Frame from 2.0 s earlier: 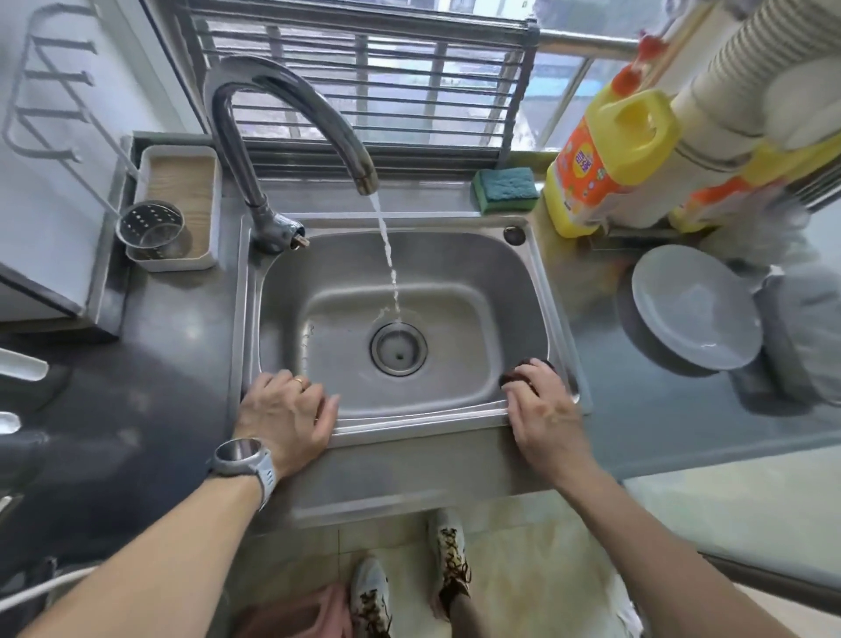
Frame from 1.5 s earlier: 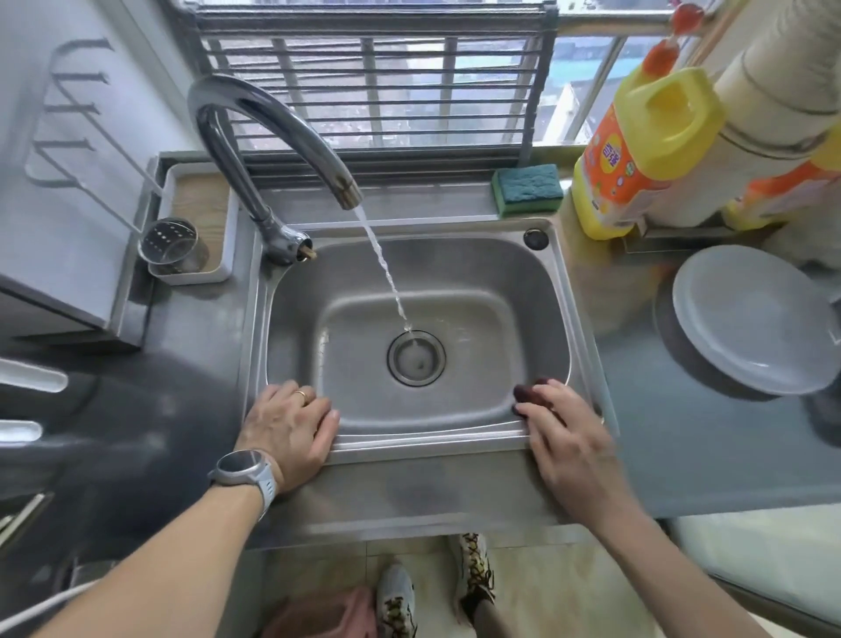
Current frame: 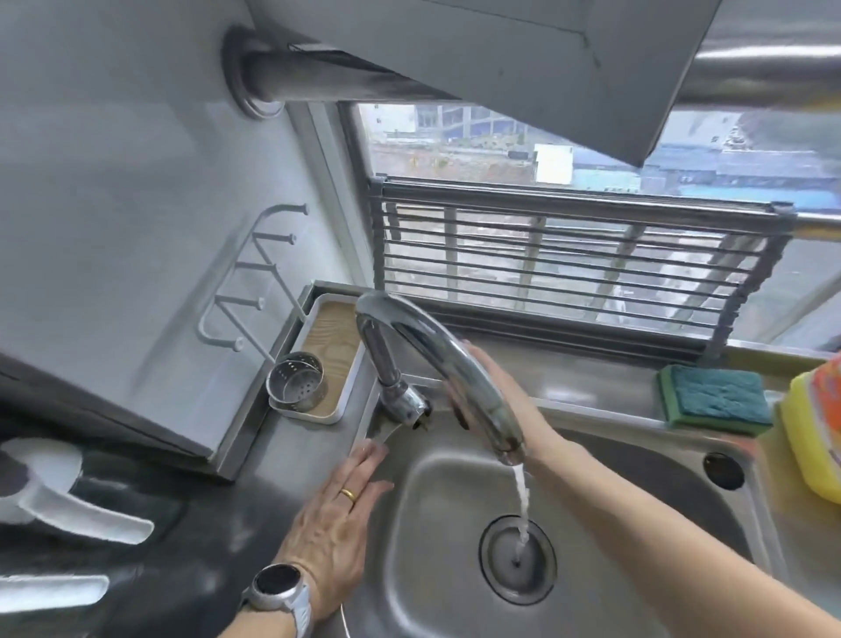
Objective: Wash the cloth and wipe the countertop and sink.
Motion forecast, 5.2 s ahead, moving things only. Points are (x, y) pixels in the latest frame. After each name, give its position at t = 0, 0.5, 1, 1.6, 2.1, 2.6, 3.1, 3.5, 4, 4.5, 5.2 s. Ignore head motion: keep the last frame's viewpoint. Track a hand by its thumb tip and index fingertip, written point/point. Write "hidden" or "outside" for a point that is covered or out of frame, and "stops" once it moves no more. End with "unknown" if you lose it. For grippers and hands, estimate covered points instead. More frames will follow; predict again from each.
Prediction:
dark brown cloth: hidden (534, 377) (526, 370) (568, 379) (611, 421) (733, 613) outside (382, 437) outside outside (586, 468)
left hand: (357, 511)/(389, 490) (358, 518)/(392, 500) (380, 528)/(383, 527) (392, 537)/(383, 531) (400, 534)/(387, 537) (386, 536)/(383, 534) (345, 493)/(372, 466) (273, 470)/(299, 444) (392, 569)/(404, 549) (411, 618)/(416, 607) (408, 614)/(413, 620)

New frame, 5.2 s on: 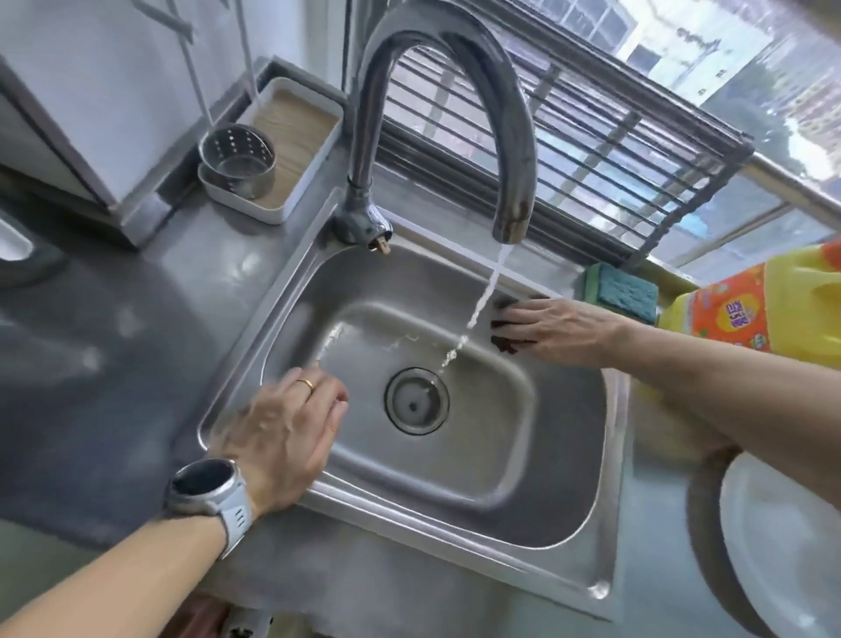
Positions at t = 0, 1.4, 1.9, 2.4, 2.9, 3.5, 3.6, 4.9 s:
dark brown cloth: (506, 332) (484, 409) (462, 449) (299, 379) (297, 393) (467, 347) (425, 334) (361, 464)
left hand: (333, 400)/(334, 410) (338, 405)/(337, 416) (337, 403)/(335, 412) (249, 344)/(274, 303) (252, 342)/(276, 298) (249, 343)/(277, 298) (245, 343)/(277, 298) (291, 359)/(290, 342)
right hand: (532, 345)/(507, 342) (507, 453)/(483, 398) (495, 468)/(463, 421) (289, 381)/(306, 358) (308, 409)/(301, 378) (484, 361)/(465, 337) (447, 352)/(430, 327) (395, 469)/(370, 456)

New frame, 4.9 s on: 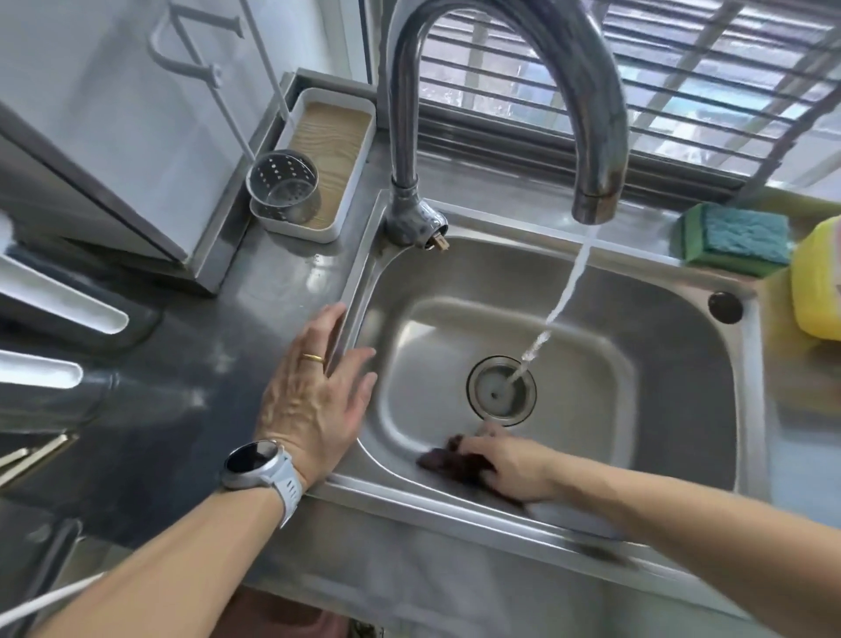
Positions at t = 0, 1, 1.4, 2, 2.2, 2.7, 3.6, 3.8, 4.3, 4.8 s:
dark brown cloth: (455, 464) (419, 455) (590, 503) (383, 346) (407, 446) (504, 347) (512, 337) (526, 329) (561, 310) (556, 343)
left hand: (368, 376)/(364, 358) (375, 382)/(366, 366) (373, 380)/(366, 366) (371, 381)/(366, 363) (371, 376)/(363, 364) (466, 323)/(451, 312) (522, 275)/(515, 262) (550, 281)/(546, 286) (566, 274)/(566, 316) (522, 324)/(533, 331)
right hand: (491, 467)/(463, 455) (411, 439)/(403, 433) (577, 492)/(577, 486) (390, 356)/(394, 335) (420, 441)/(414, 411) (515, 337)/(527, 332) (505, 250)/(471, 288) (539, 258)/(496, 297) (555, 256)/(502, 319) (528, 304)/(503, 324)

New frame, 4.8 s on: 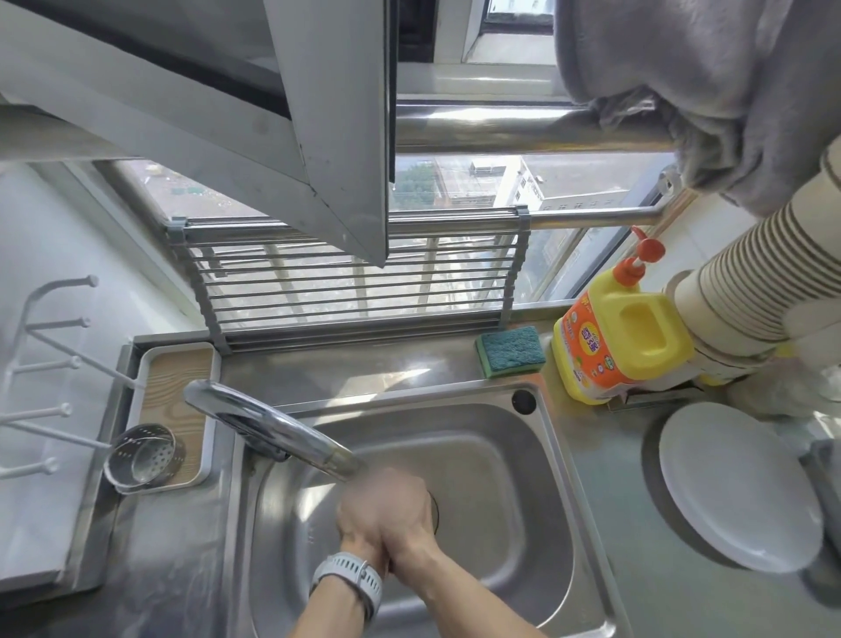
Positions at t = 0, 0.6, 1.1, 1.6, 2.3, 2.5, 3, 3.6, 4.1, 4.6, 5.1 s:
dark brown cloth: (409, 499) (415, 534) (420, 525) (444, 535) (562, 534) (579, 526) (423, 504) (405, 518) (410, 532) (429, 538) (450, 544)
left hand: (385, 486)/(390, 496) (363, 479)/(393, 509) (345, 496)/(374, 520) (326, 476)/(358, 534) (422, 566)/(397, 616) outside/(468, 526) (430, 527)/(422, 541) (407, 528)/(394, 515) (394, 524)/(388, 514) (435, 583)/(428, 586) (434, 565)/(419, 545)
right hand: (380, 475)/(363, 506) (403, 479)/(389, 513) (476, 495)/(465, 515) (528, 469)/(519, 490) (572, 530)/(564, 522) (563, 514)/(567, 513) (459, 440)/(447, 427) (420, 472)/(404, 542) (412, 573)/(417, 566) (457, 584)/(447, 553) (472, 577)/(469, 525)

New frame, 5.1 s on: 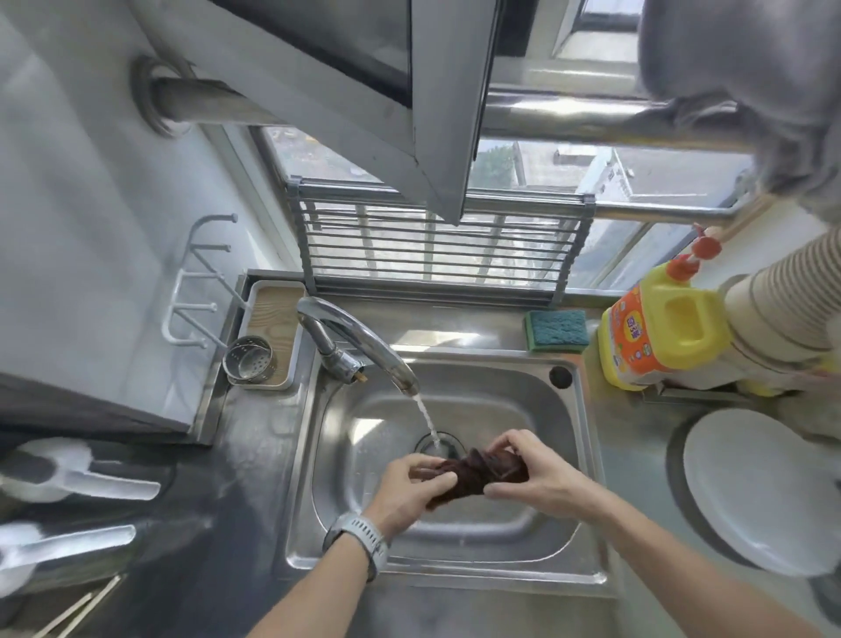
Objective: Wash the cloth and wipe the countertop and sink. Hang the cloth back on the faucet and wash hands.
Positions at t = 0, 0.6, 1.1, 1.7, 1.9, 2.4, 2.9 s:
dark brown cloth: (473, 474) (521, 393) (439, 450) (364, 383) (316, 340) (337, 355) (340, 337)
left hand: (458, 481)/(448, 467) (427, 412)/(430, 403) (352, 434)/(333, 379) (212, 425)/(196, 415) (206, 356)/(212, 349) (288, 381)/(302, 388) (378, 450)/(387, 464)
right hand: (488, 496)/(492, 459) (641, 348)/(622, 365) (525, 474)/(539, 353) (479, 298)/(475, 286) (399, 268)/(393, 279) (350, 304)/(373, 314) (453, 398)/(435, 401)

